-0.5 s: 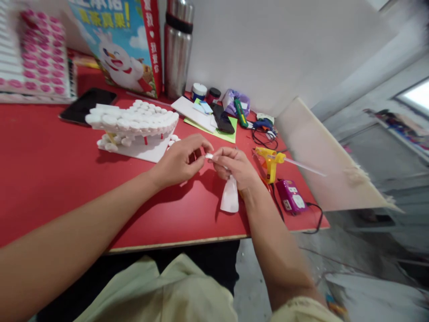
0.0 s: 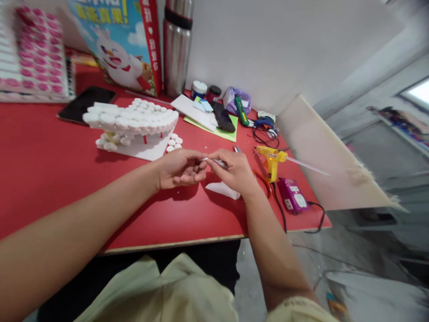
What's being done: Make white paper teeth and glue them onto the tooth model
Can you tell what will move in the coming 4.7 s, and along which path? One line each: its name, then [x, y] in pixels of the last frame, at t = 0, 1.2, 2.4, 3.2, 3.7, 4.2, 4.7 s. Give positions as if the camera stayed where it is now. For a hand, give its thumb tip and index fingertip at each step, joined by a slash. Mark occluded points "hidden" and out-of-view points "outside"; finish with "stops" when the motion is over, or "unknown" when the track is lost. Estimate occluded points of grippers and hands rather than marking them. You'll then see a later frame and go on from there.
left hand: [209, 157]/[202, 168] [204, 154]/[198, 159] [211, 151]/[212, 159] [207, 149]/[210, 156] [204, 148]/[204, 158] [203, 150]/[203, 160] [202, 149]/[201, 158]
right hand: [207, 160]/[204, 165] [205, 151]/[211, 162] [210, 148]/[208, 155] [211, 147]/[206, 151] [205, 147]/[210, 153] [206, 151]/[209, 156] [203, 153]/[208, 153]

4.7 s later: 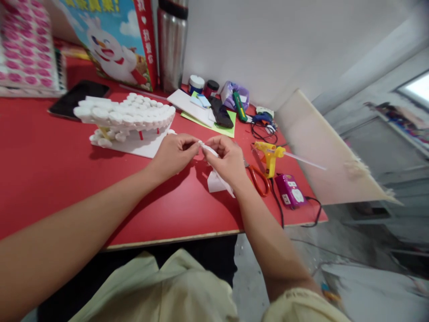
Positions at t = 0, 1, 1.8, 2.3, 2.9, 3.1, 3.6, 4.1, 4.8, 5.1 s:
white tissue paper: [215, 179] [216, 177] [217, 182] [223, 181] [219, 172] [217, 178] [216, 179] [214, 178] [215, 176] [217, 168]
left hand: [200, 144]/[199, 154] [201, 146]/[198, 158] [193, 151]/[195, 155] [208, 147]/[210, 154] [203, 144]/[207, 149] [204, 146]/[209, 151] [203, 146]/[206, 149] [204, 146]/[205, 153] [209, 146]/[212, 148] [205, 142]/[210, 144]
right hand: [201, 149]/[206, 148] [201, 145]/[209, 148] [199, 143]/[206, 152] [206, 144]/[211, 150] [218, 130]/[208, 144] [212, 137]/[204, 149] [202, 146]/[207, 150] [204, 142]/[205, 153] [206, 142]/[207, 151] [213, 133]/[204, 148]

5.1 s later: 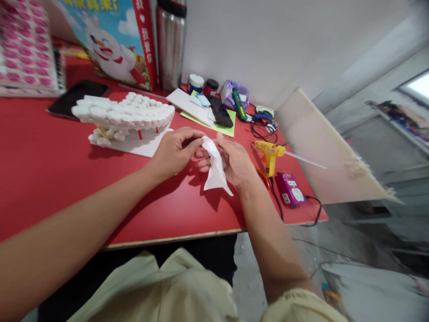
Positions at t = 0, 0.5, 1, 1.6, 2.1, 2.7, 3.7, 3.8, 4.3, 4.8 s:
white tissue paper: [216, 167] [218, 173] [218, 171] [211, 174] [220, 174] [214, 176] [212, 177] [213, 176] [217, 177] [213, 167]
left hand: [204, 140]/[209, 143] [207, 146]/[212, 148] [207, 144]/[209, 145] [204, 142]/[209, 146] [212, 148]/[211, 150] [209, 144]/[209, 150] [207, 142]/[208, 145] [208, 143]/[207, 146] [209, 148]/[208, 147] [205, 140]/[207, 147]
right hand: [211, 132]/[203, 147] [210, 141]/[206, 148] [206, 147]/[209, 145] [202, 141]/[206, 149] [207, 146]/[210, 150] [205, 142]/[211, 151] [203, 140]/[206, 147] [204, 141]/[205, 148] [201, 145]/[206, 151] [210, 135]/[205, 143]

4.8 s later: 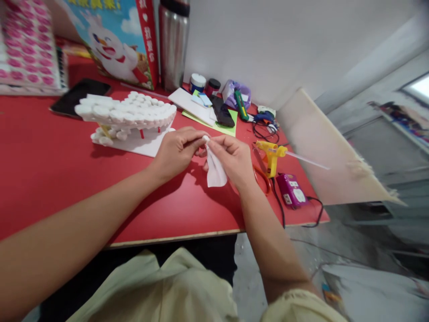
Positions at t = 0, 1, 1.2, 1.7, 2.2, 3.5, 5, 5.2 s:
right hand: [212, 135]/[207, 143] [207, 144]/[206, 134] [204, 147]/[204, 138] [211, 134]/[203, 146] [206, 146]/[206, 150] [208, 144]/[204, 146] [210, 145]/[212, 151] [210, 146]/[211, 152]

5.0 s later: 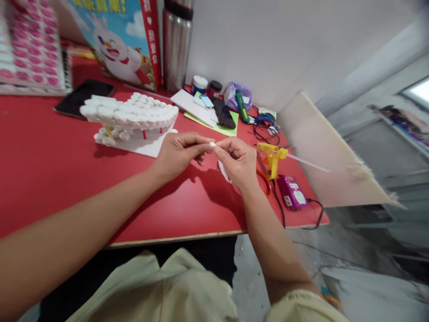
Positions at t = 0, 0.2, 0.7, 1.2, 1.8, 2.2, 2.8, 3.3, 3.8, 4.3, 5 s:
white tissue paper: [223, 167] [222, 167] [217, 168] [214, 153] [217, 156] [225, 162] [216, 147] [218, 149] stops
left hand: [215, 146]/[214, 146] [215, 147]/[214, 146] [212, 145]/[213, 148] [208, 139]/[207, 142] [208, 140]/[207, 141] [211, 144]/[210, 146] [210, 142]/[209, 143] [212, 144]/[209, 142] [218, 157]/[205, 152] [217, 153]/[211, 151] [215, 151]/[215, 150]
right hand: [212, 146]/[213, 153] [212, 147]/[213, 153] [209, 145]/[212, 151] [205, 150]/[208, 141] [220, 133]/[207, 141] [219, 135]/[207, 147] [210, 145]/[213, 150] [212, 147]/[209, 152] [210, 154]/[207, 155] [209, 150]/[208, 156] [212, 148]/[212, 153]

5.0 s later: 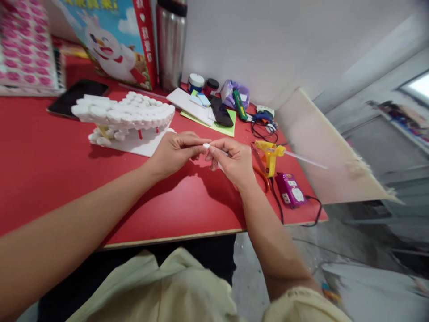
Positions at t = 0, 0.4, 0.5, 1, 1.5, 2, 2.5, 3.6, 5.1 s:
white tissue paper: [212, 149] [217, 153] [219, 156] [219, 157] [213, 147] [213, 145] [212, 149] [218, 151] [210, 151]
left hand: [212, 150]/[212, 149] [205, 141]/[209, 141] [205, 142]/[209, 143] [207, 144]/[210, 144] [211, 143]/[209, 142] [211, 144]/[210, 142] [211, 152]/[204, 148] [208, 142]/[208, 142] [215, 159]/[202, 150]
right hand: [208, 147]/[209, 152] [222, 126]/[206, 142] [224, 124]/[204, 141] [212, 141]/[207, 146] [207, 146]/[209, 152] [209, 143]/[211, 152] [208, 152]/[207, 155] [222, 126]/[204, 147] [207, 151]/[205, 155]

